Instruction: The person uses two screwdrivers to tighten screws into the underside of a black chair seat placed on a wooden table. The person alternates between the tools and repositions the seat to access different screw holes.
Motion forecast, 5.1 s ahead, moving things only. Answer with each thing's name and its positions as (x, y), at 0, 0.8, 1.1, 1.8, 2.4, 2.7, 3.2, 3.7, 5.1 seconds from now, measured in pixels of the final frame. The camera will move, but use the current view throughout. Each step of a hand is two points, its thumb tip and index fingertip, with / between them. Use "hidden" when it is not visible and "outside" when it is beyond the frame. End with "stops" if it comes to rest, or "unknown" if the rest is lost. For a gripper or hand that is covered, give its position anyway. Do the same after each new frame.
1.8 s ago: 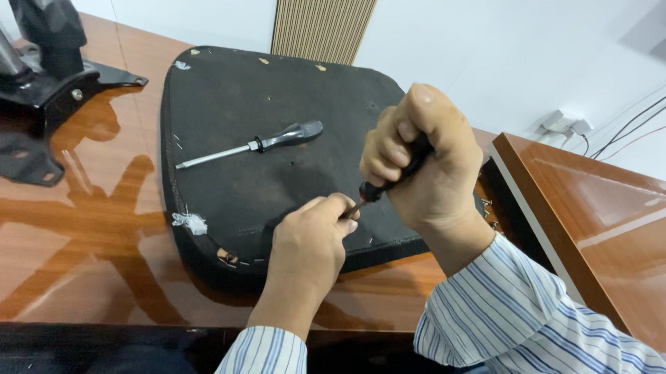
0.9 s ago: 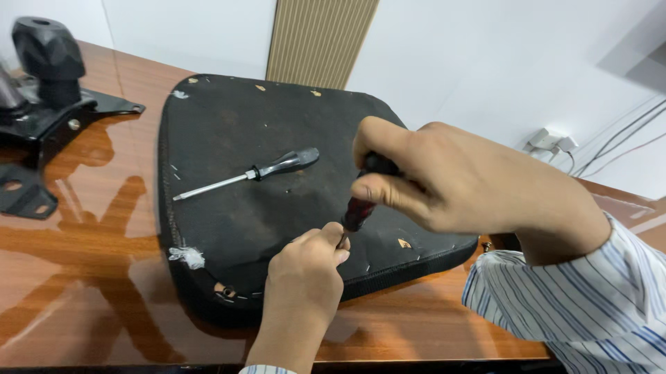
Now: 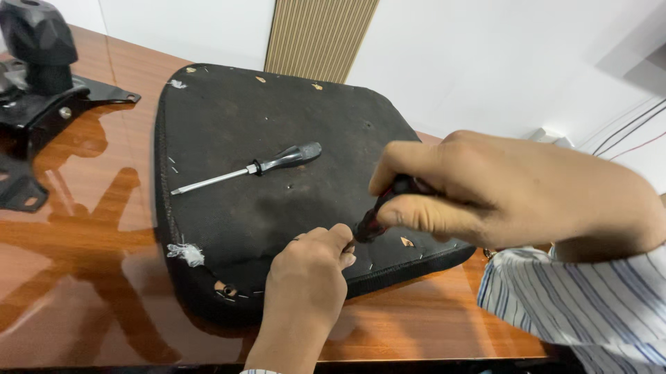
red and black handled screwdriver: (379, 215) (381, 208) (387, 208) (359, 236) (370, 228) (378, 221) (381, 215) (368, 234) (362, 203)
left hand: (346, 246)/(344, 249) (352, 249)/(346, 239) (355, 253)/(344, 245) (357, 245)/(351, 243) (357, 248)/(346, 243) (356, 245)/(345, 242) (356, 256)/(343, 247) (353, 258)/(342, 252) (340, 256)/(330, 256)
right hand: (371, 222)/(371, 210) (376, 193)/(389, 186) (388, 218)/(383, 207) (370, 158)/(403, 220) (409, 140)/(399, 188) (426, 119)/(419, 181) (440, 122)/(428, 172) (401, 148)/(413, 195) (352, 180)/(373, 161)

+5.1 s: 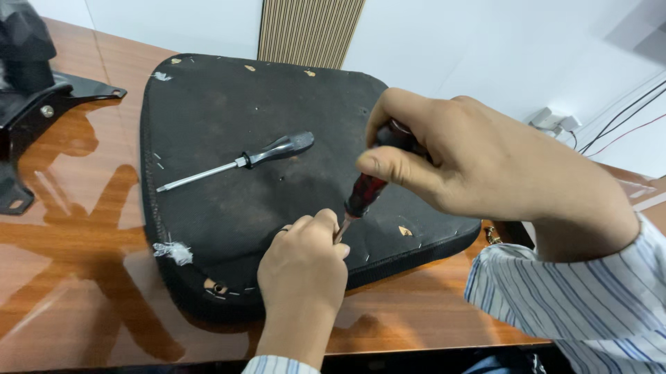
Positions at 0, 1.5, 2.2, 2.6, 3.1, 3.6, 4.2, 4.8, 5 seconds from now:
red and black handled screwdriver: (366, 190) (367, 188) (361, 193) (352, 187) (367, 191) (345, 190) (363, 191) (365, 202) (374, 210)
left hand: (342, 244)/(332, 245) (347, 238)/(333, 232) (344, 238)/(333, 239) (341, 236)/(330, 229) (346, 240)/(339, 217) (343, 234)/(333, 212) (342, 238)/(339, 218) (346, 241)/(343, 228) (344, 245)/(341, 233)
right hand: (357, 167)/(376, 147) (366, 164)/(381, 158) (358, 172)/(367, 156) (353, 196)/(341, 149) (366, 172)/(379, 148) (334, 169)/(353, 135) (355, 187)/(364, 159) (373, 212)/(385, 196) (394, 227)/(395, 211)

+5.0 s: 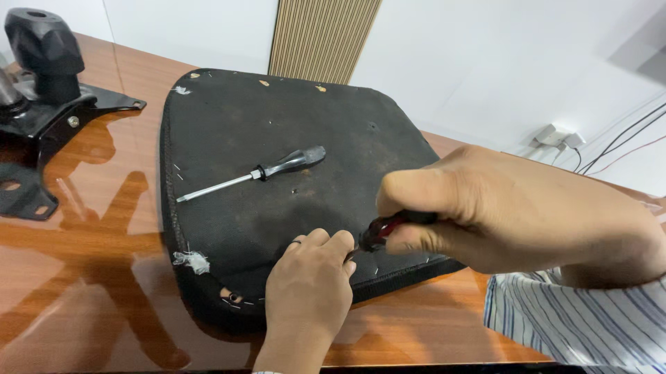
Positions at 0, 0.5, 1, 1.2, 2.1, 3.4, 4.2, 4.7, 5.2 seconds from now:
red and black handled screwdriver: (382, 231) (380, 216) (371, 233) (377, 222) (374, 190) (377, 219) (377, 219) (377, 219) hidden
black handled screwdriver: (257, 173) (257, 173) (257, 173) (257, 173) (254, 203) (396, 224) (349, 312) hidden hidden
left hand: (350, 263)/(347, 250) (353, 261)/(350, 243) (357, 251)/(358, 255) (366, 253)/(360, 254) (219, 223)/(221, 219) (338, 254)/(350, 247) (324, 261)/(330, 264) (305, 339)/(311, 322) (329, 372)/(326, 350)
right hand: (402, 249)/(403, 232) (376, 200)/(380, 163) (386, 239)/(384, 225) (400, 225)/(392, 211) (378, 231)/(380, 213) (410, 202)/(407, 170) (331, 300)/(336, 245) (346, 309)/(341, 257) (425, 343)/(420, 313)

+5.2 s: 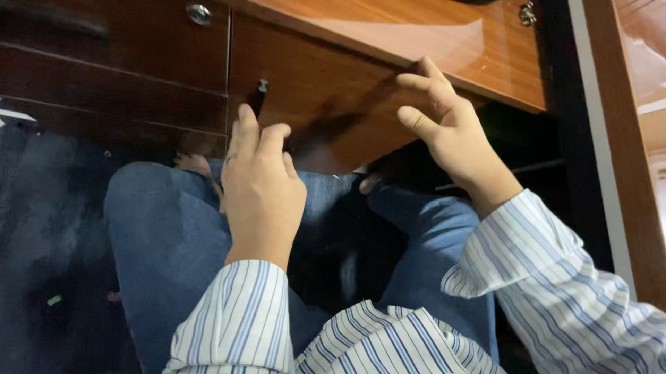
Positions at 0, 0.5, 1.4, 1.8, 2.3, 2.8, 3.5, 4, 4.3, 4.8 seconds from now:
black handled screwdriver: hidden hidden hidden (218, 199) (218, 199) (218, 199) (253, 235) (223, 227) (217, 237) outside
left hand: (287, 155)/(282, 133) (302, 157)/(294, 135) (273, 191)/(262, 176) (268, 203)/(257, 204) (249, 231)/(237, 211) (245, 233)/(229, 214) (210, 239)/(202, 234) (239, 225)/(223, 221) (236, 196)/(231, 202) outside/(251, 10)
right hand: (402, 117)/(401, 83) (373, 149)/(364, 136) (317, 168)/(312, 159) (301, 175)/(298, 170) (292, 193)/(289, 185) (279, 215)/(275, 207) (306, 238)/(290, 205) (286, 239)/(282, 215) (304, 238)/(291, 211) (382, 72)/(374, 40)

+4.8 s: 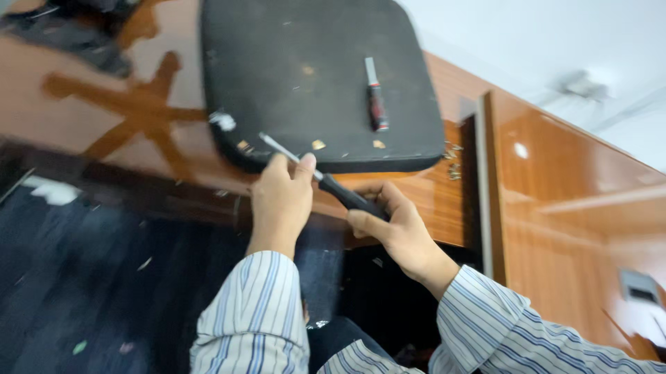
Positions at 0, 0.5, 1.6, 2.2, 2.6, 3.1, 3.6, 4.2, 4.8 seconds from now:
black handled screwdriver: (324, 180) (407, 101) (422, 79) (472, 111) (459, 116) (437, 91) (427, 49) (437, 23) (324, 29)
left hand: (308, 156)/(295, 162) (324, 162)/(316, 146) (325, 157)/(331, 147) (319, 170)/(324, 157) (317, 174)/(323, 166) (321, 172)/(315, 145) (321, 171)/(314, 148) (322, 176)/(312, 156) (308, 149)/(299, 157)
right hand: (353, 216)/(355, 197) (402, 168)/(415, 150) (394, 166)/(409, 143) (407, 167)/(413, 142) (409, 160)/(418, 139) (411, 150)/(418, 132) (396, 134)/(406, 110) (395, 126)/(397, 106) (366, 97)/(380, 76)

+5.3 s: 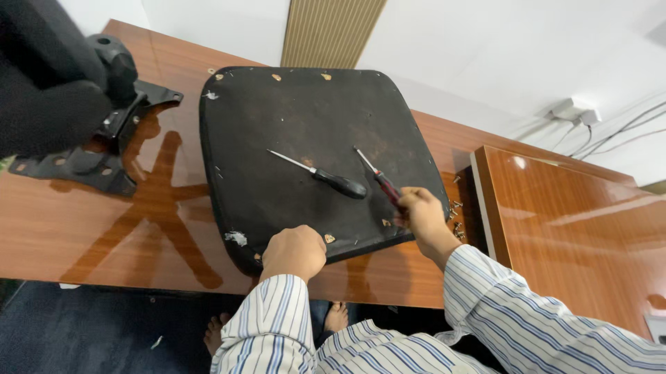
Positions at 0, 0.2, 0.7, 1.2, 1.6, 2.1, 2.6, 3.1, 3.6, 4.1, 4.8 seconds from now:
red and black handled screwdriver: (383, 183) (399, 196) (389, 220) (385, 222) (376, 215) (366, 212) (367, 208) (383, 205) (389, 198) (382, 199) (392, 195)
left hand: (316, 250)/(318, 253) (323, 245)/(320, 247) (336, 234)/(326, 211) (323, 238)/(325, 216) (323, 237)/(328, 215) (324, 236)/(329, 215) (324, 231)/(332, 212) (350, 221)/(362, 193) (382, 218)/(380, 215) (378, 216)/(378, 210) (366, 213)/(365, 203)
right hand: (401, 199)/(397, 194) (435, 202)/(426, 195) (424, 227)/(416, 216) (416, 226)/(411, 216) (388, 216)/(392, 202) (379, 221)/(375, 212) (369, 217)/(374, 207) (385, 212)/(394, 197) (379, 206)/(387, 192) (383, 206)/(388, 201) (377, 194)/(385, 200)

